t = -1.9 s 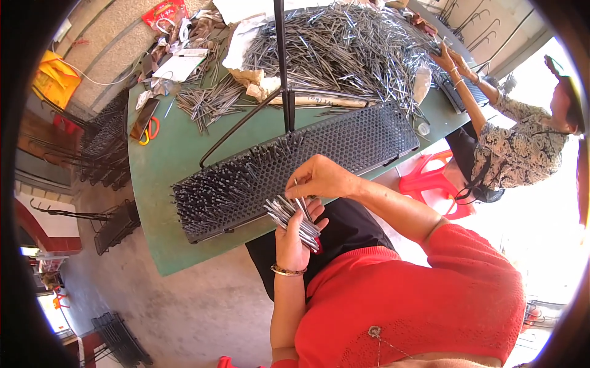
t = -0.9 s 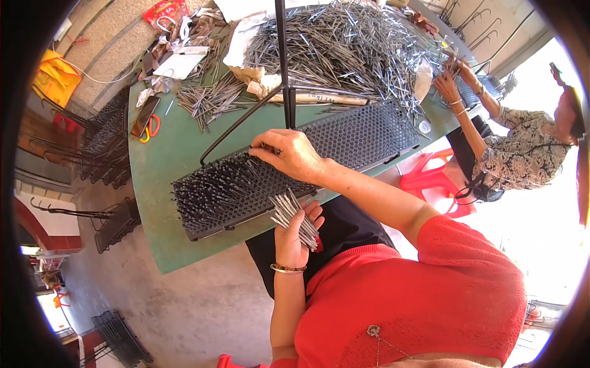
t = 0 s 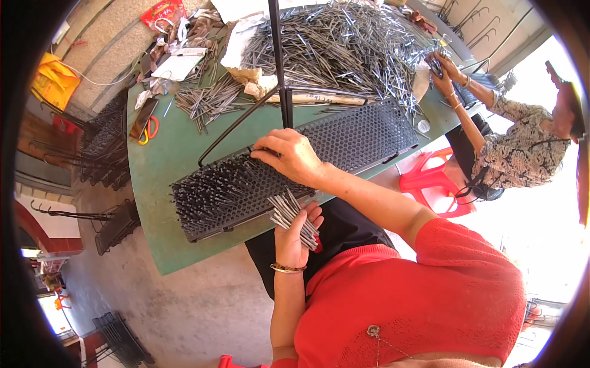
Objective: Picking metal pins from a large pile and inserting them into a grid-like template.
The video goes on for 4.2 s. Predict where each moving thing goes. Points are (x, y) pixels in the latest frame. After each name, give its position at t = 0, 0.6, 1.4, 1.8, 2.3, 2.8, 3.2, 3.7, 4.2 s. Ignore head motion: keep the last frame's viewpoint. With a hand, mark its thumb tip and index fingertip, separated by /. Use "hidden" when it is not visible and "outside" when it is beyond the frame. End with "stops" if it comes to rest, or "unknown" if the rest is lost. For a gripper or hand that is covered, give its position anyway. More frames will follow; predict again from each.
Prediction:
small pinch of metal pins: hidden hidden hidden hidden hidden (268, 159) (264, 153) (254, 158) hidden
right hand: (258, 159)/(260, 151) (266, 157)/(266, 150) (273, 144)/(271, 133) (271, 154)/(264, 141) (281, 175)/(280, 164) (266, 150)/(267, 141) (259, 155)/(259, 144) (250, 164)/(248, 152) (266, 173)/(264, 164)

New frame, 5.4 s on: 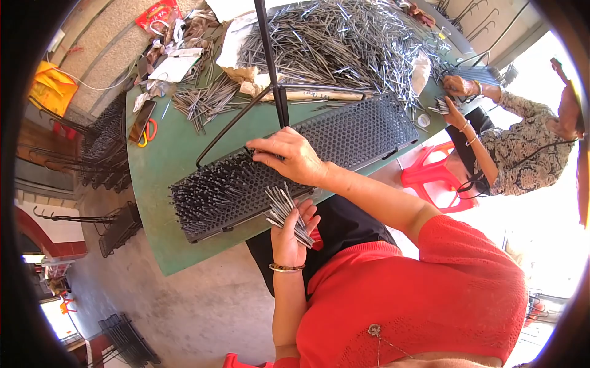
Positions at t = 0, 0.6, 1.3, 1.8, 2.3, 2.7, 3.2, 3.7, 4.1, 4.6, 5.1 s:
small pinch of metal pins: hidden (283, 190) (271, 151) (274, 156) (269, 159) (272, 159) (273, 160) (277, 150) hidden hidden hidden
small pinch of metal pins: hidden hidden hidden hidden hidden hidden hidden hidden hidden (276, 185) (263, 157)
left hand: (294, 210)/(297, 202) (293, 207)/(294, 192) (297, 209)/(301, 198) (297, 210)/(300, 199) (298, 211)/(301, 201) (299, 211)/(301, 198) (304, 215)/(309, 203) (299, 211)/(304, 201) (293, 212)/(297, 201) (289, 214)/(294, 202) (288, 215)/(292, 205)
right hand: (259, 161)/(255, 150) (284, 192)/(289, 185) (271, 157)/(268, 144) (271, 153)/(266, 147) (276, 159)/(268, 154) (274, 160)/(270, 157) (273, 160)/(276, 157) (277, 154)/(273, 150) (280, 164)/(279, 157) (270, 173)/(271, 169) (253, 161)/(252, 151)

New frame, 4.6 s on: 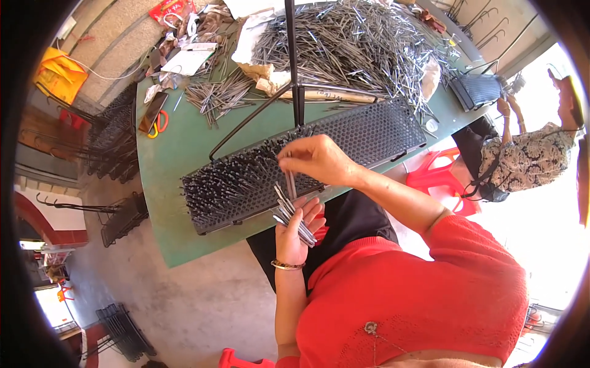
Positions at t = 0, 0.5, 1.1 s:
small pinch of metal pins: (289, 180) (278, 152) (294, 175)
right hand: (285, 168)/(285, 164) (268, 156)/(267, 146) (277, 187)/(278, 179)

